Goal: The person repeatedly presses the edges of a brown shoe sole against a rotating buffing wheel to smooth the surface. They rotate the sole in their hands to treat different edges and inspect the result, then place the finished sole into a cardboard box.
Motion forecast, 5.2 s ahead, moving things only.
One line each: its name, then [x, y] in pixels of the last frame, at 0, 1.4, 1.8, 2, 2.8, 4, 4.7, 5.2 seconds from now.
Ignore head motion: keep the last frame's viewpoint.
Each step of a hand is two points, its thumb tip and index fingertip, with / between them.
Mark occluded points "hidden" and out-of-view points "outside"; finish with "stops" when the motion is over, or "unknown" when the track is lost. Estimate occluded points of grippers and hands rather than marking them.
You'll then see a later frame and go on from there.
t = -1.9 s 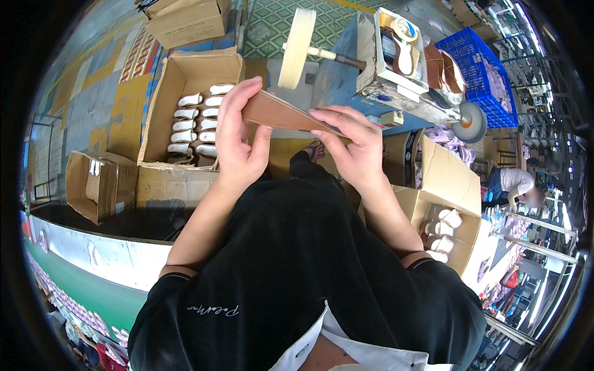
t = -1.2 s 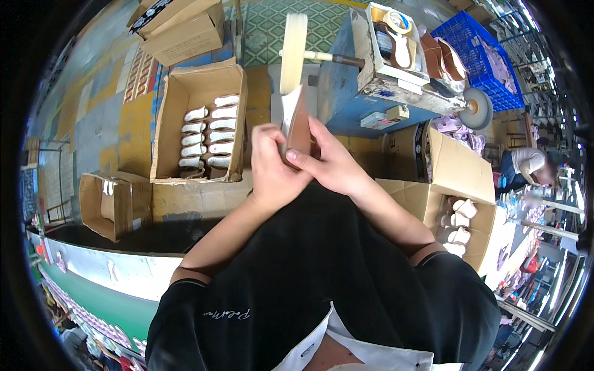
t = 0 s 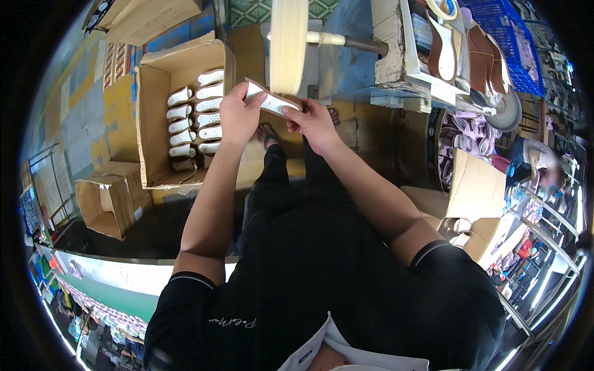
brown and white wedge shoe sole: [273, 100] [292, 111] [294, 103] [305, 99] [293, 97] [266, 92] [315, 95] [313, 156]
left hand: [263, 94]/[255, 94] [274, 108]/[275, 107] [275, 99]/[276, 99] [285, 99]/[285, 99] [272, 100]/[271, 101] [256, 78]/[250, 76] [291, 100]/[291, 98] [281, 168]/[274, 157]
right hand: [282, 109]/[287, 106] [300, 119]/[312, 108] [304, 108]/[316, 97] [315, 99]/[328, 86] [303, 94]/[312, 82] [280, 102]/[277, 100] [322, 98]/[334, 83] [333, 178]/[349, 142]

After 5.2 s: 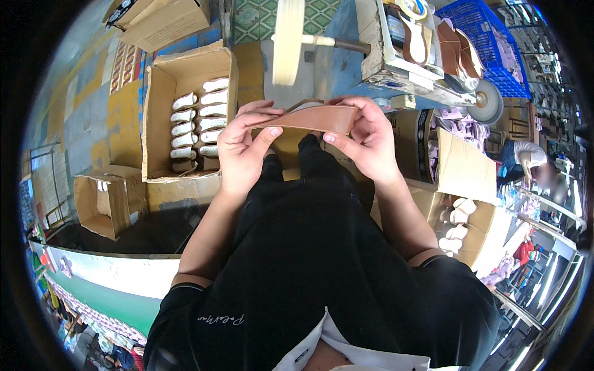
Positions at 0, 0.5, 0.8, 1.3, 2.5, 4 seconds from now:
brown and white wedge shoe sole: [308, 118] [296, 142] [294, 150] [289, 152] [285, 143] [306, 134]
left hand: [281, 130]/[275, 119] [263, 157]/[255, 143] [259, 162]/[255, 145] [256, 154]/[246, 130] [263, 148]/[253, 121] [287, 142]/[252, 105]
right hand: [326, 138]/[338, 105] [318, 164]/[333, 125] [317, 171]/[335, 133] [303, 171]/[325, 146] [300, 164]/[319, 138] [327, 149]/[361, 136]

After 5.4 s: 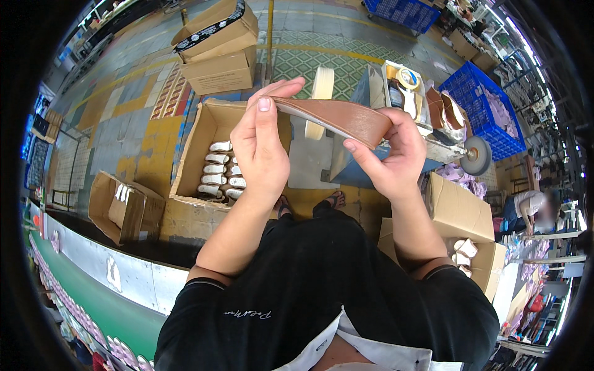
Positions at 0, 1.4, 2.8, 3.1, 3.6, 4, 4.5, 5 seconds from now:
brown and white wedge shoe sole: [336, 119] [307, 146] [289, 143] [305, 166] [312, 170] [310, 165] [313, 158] [329, 124]
left hand: [265, 98]/[298, 87] [302, 140]/[295, 145] [283, 139]/[280, 142] [310, 185]/[301, 169] [306, 168]/[307, 159] [305, 153]/[306, 152] [308, 157]/[312, 150] [317, 145]/[319, 118]
right hand: [350, 142]/[372, 114] [315, 148]/[316, 150] [301, 146]/[303, 144] [314, 160]/[305, 155] [320, 162]/[309, 162] [317, 154]/[309, 154] [319, 151]/[311, 150] [341, 124]/[327, 105]

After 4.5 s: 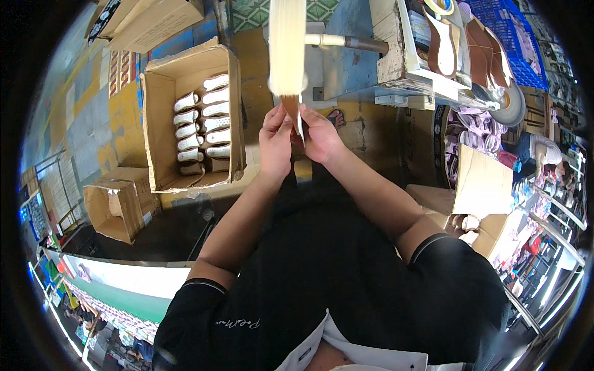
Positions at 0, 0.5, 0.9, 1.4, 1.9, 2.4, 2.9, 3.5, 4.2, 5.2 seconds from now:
brown and white wedge shoe sole: [294, 117] [303, 138] [317, 186] [327, 194] [360, 203] [343, 208] [324, 212] [312, 212] [298, 160] [290, 104]
left hand: [287, 118]/[291, 104] [288, 177]/[277, 146] [308, 220]/[295, 204] [316, 249]/[313, 191] [304, 221]/[310, 202] [288, 219]/[291, 204] [272, 220]/[270, 203] [276, 227]/[265, 208] [275, 158]/[265, 141] [271, 94]/[277, 89]
right hand: [302, 105]/[289, 104] [326, 136]/[294, 85] [342, 185]/[305, 120] [348, 197]/[355, 106] [378, 221]/[434, 159] [358, 219]/[401, 186] [333, 216]/[377, 205] [323, 217]/[359, 193] [313, 186]/[321, 150] [278, 115]/[295, 112]

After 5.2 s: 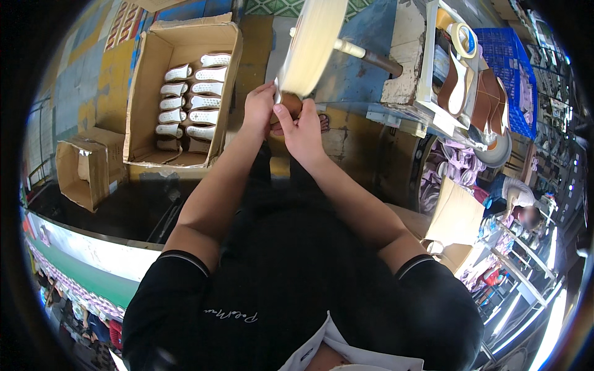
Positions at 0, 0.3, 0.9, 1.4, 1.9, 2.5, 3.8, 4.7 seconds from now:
brown and white wedge shoe sole: [288, 100] [283, 97] [284, 99] [285, 105] [286, 113] [283, 161] [296, 109] [295, 108]
left hand: [271, 86]/[277, 82] [269, 77]/[270, 74] [273, 77]/[272, 71] [273, 88]/[277, 84] [276, 98]/[283, 95] [290, 138]/[304, 131] [301, 112]/[286, 106] [298, 108]/[282, 103]
right hand: [276, 109]/[292, 110] [273, 108]/[285, 112] [275, 113]/[283, 120] [275, 116]/[287, 123] [275, 130]/[291, 127] [302, 144]/[297, 138] [311, 88]/[310, 86] [309, 89]/[311, 88]

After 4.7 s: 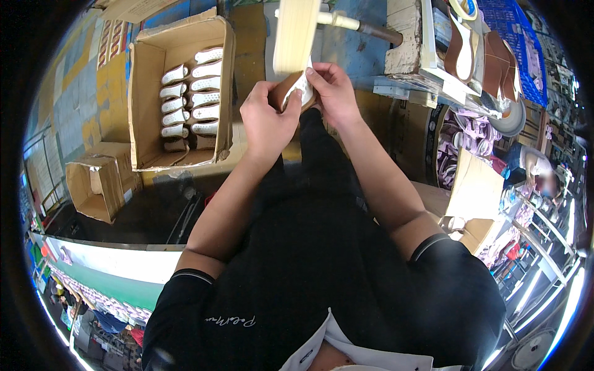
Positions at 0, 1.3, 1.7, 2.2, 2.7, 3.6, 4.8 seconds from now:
brown and white wedge shoe sole: [294, 91] [322, 169] [322, 219] [328, 221] [314, 204] [319, 209] [298, 162]
left hand: [297, 90]/[279, 87] [307, 178]/[297, 178] [309, 214]/[292, 233] [315, 228]/[309, 240] [311, 218]/[294, 217] [310, 216]/[291, 214] [256, 157]/[289, 146]
right hand: [306, 70]/[308, 68] [351, 155]/[350, 114] [358, 212]/[364, 170] [361, 194]/[367, 163] [374, 173]/[351, 141] [388, 186]/[375, 157] [364, 154]/[350, 129]

